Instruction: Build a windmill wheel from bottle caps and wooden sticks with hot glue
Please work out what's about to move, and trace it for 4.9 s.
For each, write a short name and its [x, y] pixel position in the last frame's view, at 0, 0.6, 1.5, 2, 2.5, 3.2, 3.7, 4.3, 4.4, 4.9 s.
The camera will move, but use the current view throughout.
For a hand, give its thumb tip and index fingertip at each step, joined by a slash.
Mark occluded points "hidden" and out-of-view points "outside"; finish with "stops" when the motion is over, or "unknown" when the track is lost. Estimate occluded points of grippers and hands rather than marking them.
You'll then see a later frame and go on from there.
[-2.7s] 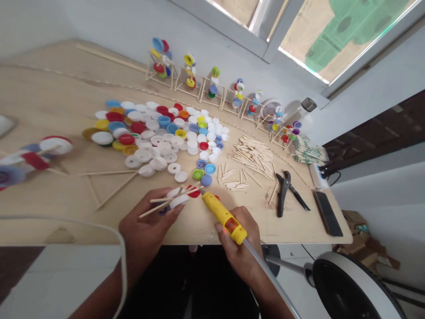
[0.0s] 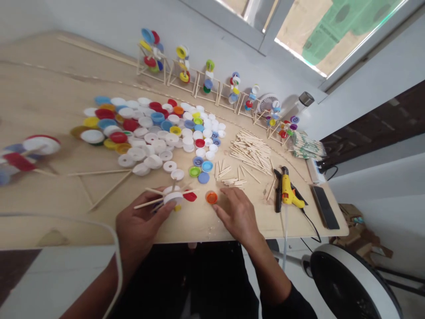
bottle cap and stick wheel: [173, 197] [175, 198] [177, 200] [176, 200] [170, 197] [185, 208] [191, 202] [180, 206] [172, 200] [163, 193]
orange bottle cap: [211, 198] [210, 191] [200, 194] [199, 196] [194, 194] [206, 212] [199, 212] [191, 212] [189, 212] [182, 202]
left hand: [173, 200]/[166, 199] [176, 202]/[171, 201] [176, 205]/[174, 202] [176, 205]/[175, 202] [170, 202]/[166, 197] [186, 213]/[182, 203] [182, 212]/[181, 192] [178, 213]/[171, 205] [171, 208]/[163, 200] [165, 198]/[161, 194]
right hand: [216, 206]/[218, 193] [212, 197]/[206, 185] [198, 201]/[193, 195] [197, 201]/[192, 194] [206, 196]/[198, 184] [190, 214]/[192, 206] [193, 207]/[198, 202] [185, 213]/[190, 204] [198, 201]/[200, 193] [199, 183]/[208, 180]

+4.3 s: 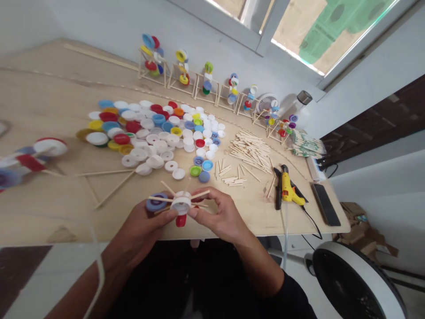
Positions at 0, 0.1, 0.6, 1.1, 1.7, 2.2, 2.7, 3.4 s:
bottle cap and stick wheel: [181, 203] [174, 198] [165, 191] [169, 188] [175, 189] stops
orange bottle cap: [192, 208] [190, 208] [183, 199] [187, 196] [193, 196] stops
periwinkle blue bottle cap: [204, 176] [204, 176] [204, 176] [205, 192] [214, 193] [214, 198] stops
left hand: [179, 209]/[173, 203] [173, 204]/[165, 198] [167, 195]/[163, 192] [173, 194]/[169, 188] [179, 195]/[173, 188] [183, 195]/[173, 188] stops
right hand: [186, 209]/[191, 200] [199, 198]/[201, 190] [200, 182]/[208, 179] [205, 197]/[209, 193] [212, 200]/[209, 187] [213, 205]/[211, 198] [299, 201]/[296, 191] [290, 198]/[289, 188]

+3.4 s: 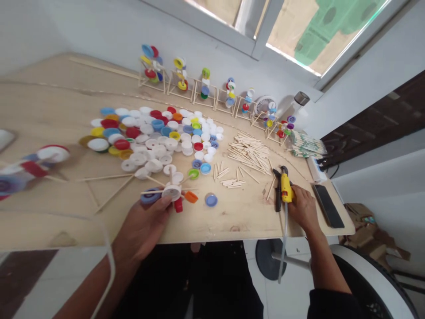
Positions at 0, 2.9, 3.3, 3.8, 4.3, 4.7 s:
yellow hot glue gun: [286, 187] [219, 206] [221, 208] [280, 189] [288, 186] [287, 187]
right hand: [291, 199]/[289, 189] [215, 216]/[222, 223] [217, 218]/[224, 224] [272, 195]/[273, 195] [295, 193]/[289, 188] [296, 200]/[292, 187]

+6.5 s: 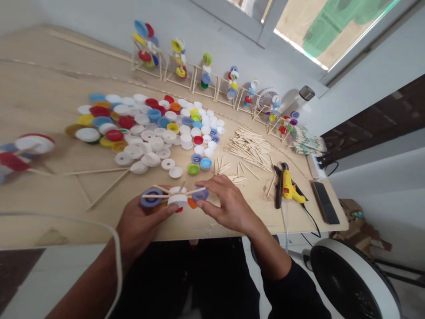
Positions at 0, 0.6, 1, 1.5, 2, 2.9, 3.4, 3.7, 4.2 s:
bottle cap and stick wheel: [177, 198] [178, 200] [178, 200] [181, 203] [187, 208] [162, 203] [172, 197] [181, 199] [185, 198]
orange bottle cap: [192, 204] [192, 206] [191, 206] [193, 211] [188, 225] [168, 220] [180, 212] [187, 213] [188, 212]
periwinkle blue bottle cap: [201, 194] [200, 197] [200, 197] [202, 203] [195, 205] [183, 210] [192, 203] [199, 206] [200, 204]
lime green bottle cap: [193, 169] [193, 169] [193, 169] [193, 169] [193, 169] [192, 170] [219, 199] [219, 196] [222, 190]
left hand: [180, 205]/[170, 193] [181, 207]/[172, 195] [180, 207]/[172, 195] [183, 213]/[175, 197] [187, 221]/[179, 201] [167, 209]/[158, 196] [173, 201]/[171, 191] [185, 206]/[176, 192] [190, 205]/[177, 193]
right hand: [195, 202]/[191, 188] [196, 205]/[191, 191] [193, 206]/[191, 190] [198, 206]/[197, 189] [183, 214]/[191, 206] [193, 169]/[190, 169] [218, 204]/[214, 196] [217, 204]/[217, 192] [218, 199]/[216, 188]

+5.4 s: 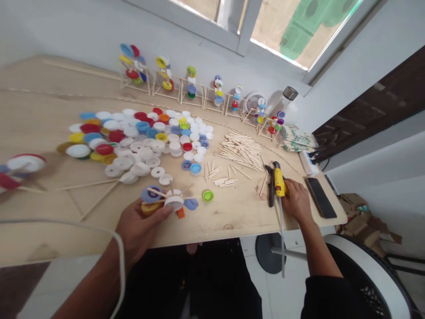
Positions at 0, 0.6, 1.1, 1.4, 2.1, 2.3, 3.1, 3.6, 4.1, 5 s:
bottle cap and stick wheel: [174, 200] [175, 200] [171, 199] [172, 199] [169, 200] [169, 199] [162, 198] [159, 196] [163, 199] [169, 202]
yellow hot glue gun: [279, 182] [261, 190] [219, 211] [217, 212] [220, 212] [219, 211] [277, 185] stops
orange bottle cap: [181, 213] [181, 208] hidden hidden hidden hidden [172, 208] [171, 206] [172, 209] [174, 214]
periwinkle blue bottle cap: [191, 204] [190, 198] [186, 195] [187, 194] [185, 196] [185, 195] [181, 198] [180, 195] [182, 199] [185, 204]
lime green bottle cap: [208, 195] [208, 195] [208, 195] [208, 195] [208, 195] [208, 195] [208, 195] [208, 195] [206, 195] [190, 194]
left hand: [176, 209]/[166, 194] [178, 205]/[167, 194] [176, 202]/[165, 193] [174, 203]/[165, 195] [173, 206]/[163, 198] [171, 206]/[161, 197] [165, 206]/[155, 200] [162, 200]/[151, 194] [161, 202]/[151, 197] [175, 208]/[163, 196]
right hand: [284, 193]/[281, 182] [254, 198]/[251, 197] [214, 222]/[219, 227] [213, 222]/[220, 228] [214, 222]/[220, 228] [214, 222]/[221, 229] [281, 194]/[276, 188] [286, 194]/[281, 181] [209, 205]/[210, 194] [190, 200]/[184, 192]

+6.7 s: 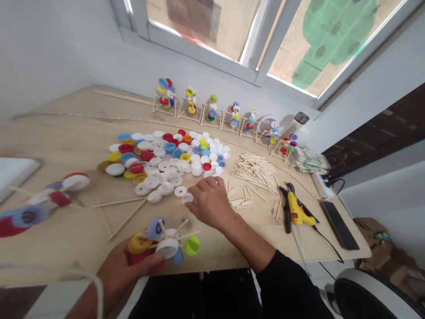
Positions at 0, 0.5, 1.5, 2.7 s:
bottle cap and stick wheel: [167, 246] [176, 237] [199, 220] [196, 224]
yellow hot glue gun: [297, 209] [297, 209] [296, 209] [248, 235]
orange bottle cap: [181, 254] [170, 256] [196, 239] hidden
periwinkle blue bottle cap: [178, 256] [186, 247] [209, 233] [203, 229]
lime green bottle cap: [192, 245] [200, 239] [221, 225] [213, 218]
white bottle cap: [187, 198] [213, 210] [226, 227] [226, 227]
left hand: [169, 248]/[164, 239] [182, 241]/[173, 229] [204, 223]/[198, 221] [201, 227]/[188, 220]
right hand: [186, 204]/[191, 196] [213, 214]/[213, 209] [310, 227]/[303, 213] [242, 245]/[246, 248]

